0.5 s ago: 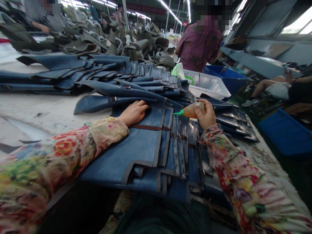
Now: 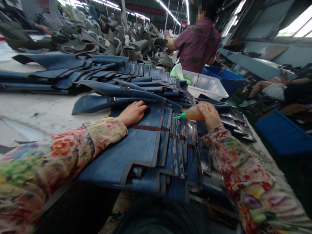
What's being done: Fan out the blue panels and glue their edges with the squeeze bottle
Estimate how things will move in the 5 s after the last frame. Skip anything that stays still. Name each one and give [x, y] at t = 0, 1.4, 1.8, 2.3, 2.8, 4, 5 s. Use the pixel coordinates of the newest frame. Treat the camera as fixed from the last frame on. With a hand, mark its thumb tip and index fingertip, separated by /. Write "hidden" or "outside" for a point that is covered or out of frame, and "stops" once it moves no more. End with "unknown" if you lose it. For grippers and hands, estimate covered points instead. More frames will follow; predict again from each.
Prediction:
glue squeeze bottle with green nozzle: [194, 113] [190, 121] [189, 127] [189, 142] [188, 145] [188, 108] [181, 104]
right hand: [198, 106]/[198, 105] [193, 112]/[192, 111] [192, 119]/[190, 116] [193, 136]/[189, 128] [192, 140]/[189, 129] [189, 106]/[194, 99] [181, 99]/[186, 96]

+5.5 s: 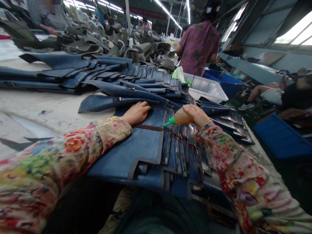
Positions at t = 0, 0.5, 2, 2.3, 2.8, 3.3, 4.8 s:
glue squeeze bottle with green nozzle: [182, 116] [183, 117] [184, 129] [185, 127] [180, 140] [181, 118] [229, 130]
right hand: [182, 106]/[182, 108] [184, 107]/[183, 109] [185, 122]/[184, 117] [187, 119]/[186, 114] [183, 133]/[178, 126] [183, 116]/[184, 107] [233, 121]/[223, 123]

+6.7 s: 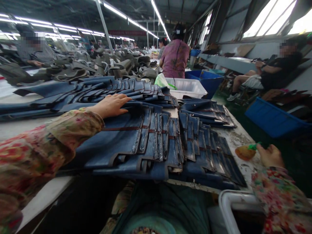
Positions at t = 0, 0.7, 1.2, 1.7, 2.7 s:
left hand: [128, 110]/[132, 99] outside/[220, 196] [219, 223]/[207, 206] [178, 230]/[182, 220] [131, 178]/[139, 175]
right hand: [254, 146]/[268, 151] [273, 163]/[235, 148] [238, 172]/[202, 161] [212, 193]/[195, 178] [177, 206]/[170, 201]

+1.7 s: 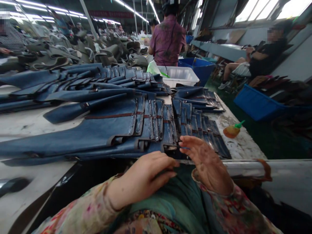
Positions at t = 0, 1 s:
left hand: [175, 175]/[178, 170] [134, 151]/[140, 149]
right hand: [199, 147]/[187, 139] [174, 164]/[168, 161]

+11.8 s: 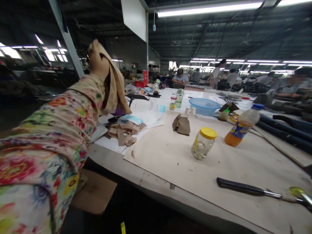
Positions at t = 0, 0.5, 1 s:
tan cloth rag: [114, 86] [147, 139] hidden

